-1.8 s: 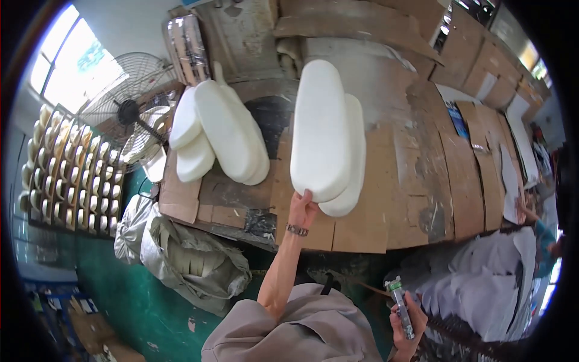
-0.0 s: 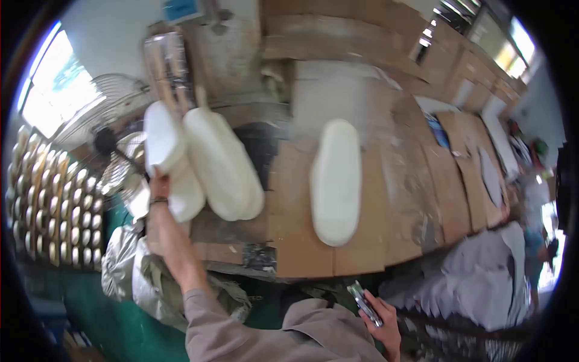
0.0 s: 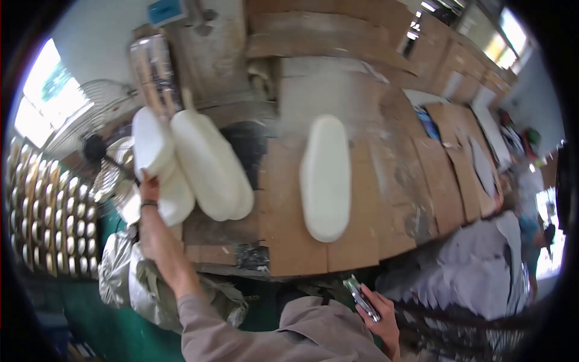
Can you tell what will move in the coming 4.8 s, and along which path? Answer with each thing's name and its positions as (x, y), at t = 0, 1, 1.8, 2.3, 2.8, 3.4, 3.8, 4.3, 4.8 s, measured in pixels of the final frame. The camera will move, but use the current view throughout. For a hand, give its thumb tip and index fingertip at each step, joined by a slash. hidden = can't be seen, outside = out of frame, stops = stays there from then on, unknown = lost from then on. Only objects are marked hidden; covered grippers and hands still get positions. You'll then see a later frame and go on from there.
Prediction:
white foam seat pad: (327, 177) (327, 177) (327, 177) (327, 177) (327, 177) (327, 169) (256, 158) (197, 148) (194, 149)
metal spray gun: (362, 300) (410, 330) (410, 344) (412, 344) (422, 338) (409, 323) (392, 313) (376, 312) (376, 310)
left hand: (141, 169)/(152, 174) (272, 307)/(273, 309) (283, 301)/(282, 300) (301, 277)/(300, 275) (313, 231)/(313, 227) (320, 209)/(317, 201) (261, 231)/(251, 216) (197, 192)/(198, 183) (194, 194)/(198, 186)
right hand: (360, 308)/(364, 287) (400, 336)/(415, 316) (404, 350)/(414, 333) (406, 350)/(416, 333) (415, 345)/(427, 326) (403, 329)/(415, 308) (387, 319)/(395, 298) (374, 318)/(378, 298) (373, 318)/(380, 296)

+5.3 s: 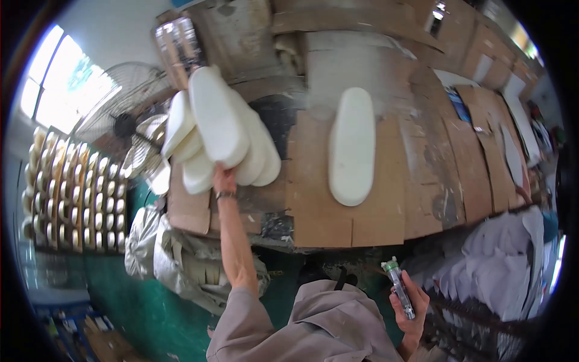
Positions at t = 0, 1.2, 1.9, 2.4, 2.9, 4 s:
white foam seat pad: (353, 147) (353, 147) (353, 147) (353, 147) (353, 147) (313, 141)
metal spray gun: (399, 289) (432, 283) (425, 305) (433, 325) (437, 323) (412, 272)
left hand: (216, 161)/(220, 159) (320, 231)/(317, 228) (317, 238)/(316, 236) (308, 282)/(306, 280) (327, 213)/(322, 208) (299, 213)/(301, 196)
right hand: (393, 294)/(403, 272) (424, 289)/(439, 266) (416, 313)/(433, 291) (432, 329)/(441, 309) (431, 331)/(442, 311) (408, 279)/(416, 258)

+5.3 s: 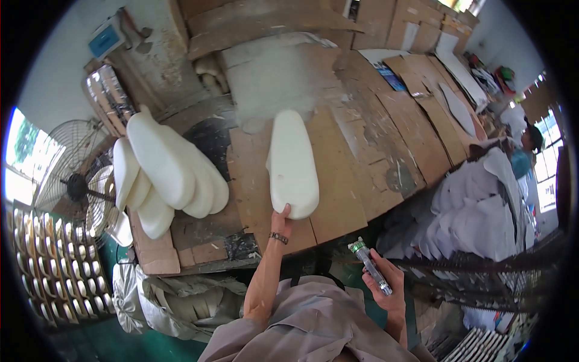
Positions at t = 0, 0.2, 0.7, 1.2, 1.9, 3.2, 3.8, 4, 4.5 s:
white foam seat pad: (293, 164) (296, 165) (294, 165) (291, 166) (212, 170) (135, 163) (151, 152) stops
metal spray gun: (371, 267) (379, 283) (402, 283) (408, 284) (320, 245) (259, 205) stops
left hand: (289, 203)/(287, 197) (291, 206)/(290, 200) (288, 207)/(286, 199) (282, 210)/(280, 200) (218, 250)/(222, 229) (142, 222)/(144, 208) (173, 226)/(175, 218) (182, 285)/(176, 272) (205, 323)/(181, 293)
right hand: (367, 274)/(373, 251) (374, 291)/(381, 267) (393, 294)/(401, 270) (398, 294)/(408, 269) (320, 252)/(321, 231) (282, 245)/(281, 227) (293, 246)/(293, 232) (281, 236)/(288, 225) (270, 219)/(277, 221)

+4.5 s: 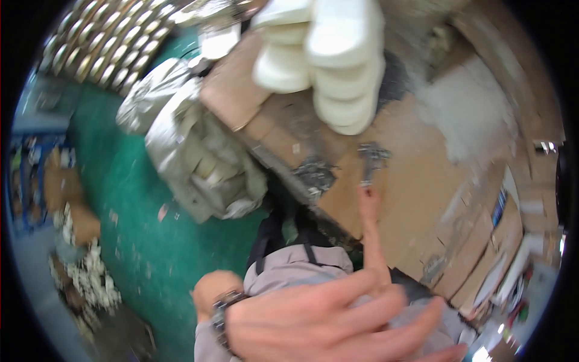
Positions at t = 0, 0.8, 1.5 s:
left hand: (404, 357)/(458, 339) (135, 357)/(132, 358) (204, 217)/(203, 203)
right hand: (360, 185)/(361, 191) (313, 190)/(320, 188) (196, 155)/(209, 154)

